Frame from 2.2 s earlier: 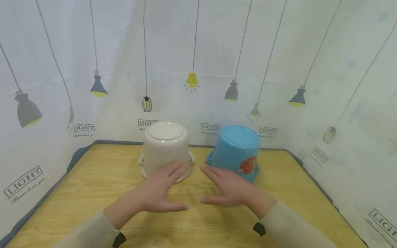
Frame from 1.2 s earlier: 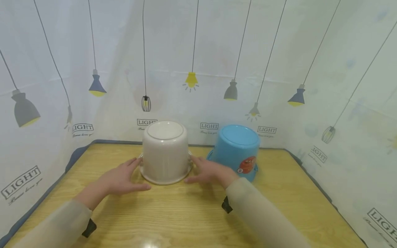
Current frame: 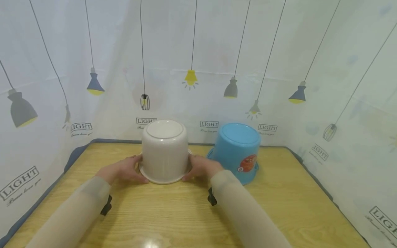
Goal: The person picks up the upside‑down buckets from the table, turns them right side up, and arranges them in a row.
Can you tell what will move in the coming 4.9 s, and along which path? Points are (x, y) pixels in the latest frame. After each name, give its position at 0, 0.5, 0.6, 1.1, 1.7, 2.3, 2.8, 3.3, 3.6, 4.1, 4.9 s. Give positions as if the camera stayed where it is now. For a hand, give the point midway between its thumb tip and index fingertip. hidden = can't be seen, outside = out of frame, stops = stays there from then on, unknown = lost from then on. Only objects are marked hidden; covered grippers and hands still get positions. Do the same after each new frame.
white plastic bucket: (165, 151) (165, 151) (165, 151) (161, 149) (159, 146) (159, 142) (159, 137) (159, 133) (158, 132) (157, 135) (156, 140)
left hand: (149, 165) (150, 165) (150, 165) (145, 163) (142, 159) (141, 157) (140, 153) (136, 150) (135, 149) (133, 144) (133, 140)
right hand: (185, 164) (184, 163) (184, 163) (182, 163) (182, 159) (183, 158) (184, 156) (186, 154) (186, 151) (187, 147) (188, 144)

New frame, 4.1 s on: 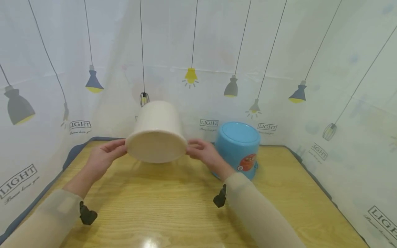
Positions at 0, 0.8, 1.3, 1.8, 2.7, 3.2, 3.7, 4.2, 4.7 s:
white plastic bucket: (157, 134) (156, 139) (157, 139) (157, 136) (161, 141) stops
left hand: (133, 143) (132, 139) (133, 138) (131, 133) (135, 127) (137, 127) (131, 129) (140, 138) (178, 162)
right hand: (187, 146) (187, 142) (189, 137) (189, 132) (191, 126) (190, 125) (193, 125) (191, 141) (201, 164)

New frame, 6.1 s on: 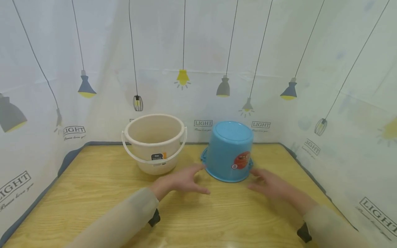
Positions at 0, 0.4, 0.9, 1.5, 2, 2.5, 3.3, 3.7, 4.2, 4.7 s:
blue plastic bucket: (229, 152) (229, 152) (229, 152) (229, 151) (229, 150) (230, 148) (229, 145) (229, 142) (230, 137) (229, 132)
left hand: (208, 174) (209, 165) (209, 162) (208, 163) (209, 163) (209, 160) (210, 157) (210, 153) (210, 149) (208, 145)
right hand: (247, 175) (249, 168) (246, 166) (243, 167) (243, 165) (244, 163) (245, 161) (246, 159) (247, 158) (249, 154)

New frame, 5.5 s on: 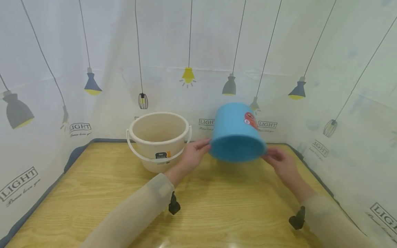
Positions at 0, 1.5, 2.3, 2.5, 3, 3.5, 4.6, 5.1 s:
blue plastic bucket: (237, 134) (238, 145) (239, 145) (238, 145) (236, 145) stops
left hand: (212, 140) (211, 142) (211, 136) (210, 133) (210, 130) (209, 128) (203, 162) (190, 171)
right hand: (261, 151) (263, 143) (263, 137) (264, 136) (260, 132) (258, 131) (255, 150) (213, 174)

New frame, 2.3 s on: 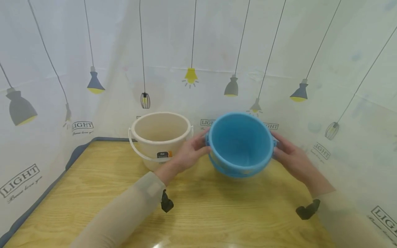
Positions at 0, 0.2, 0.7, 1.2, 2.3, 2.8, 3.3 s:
left hand: (213, 136) (212, 134) (212, 131) (211, 129) (205, 162) (191, 171) (188, 183)
right hand: (265, 139) (266, 137) (262, 134) (260, 132) (257, 152) (214, 174) (205, 180)

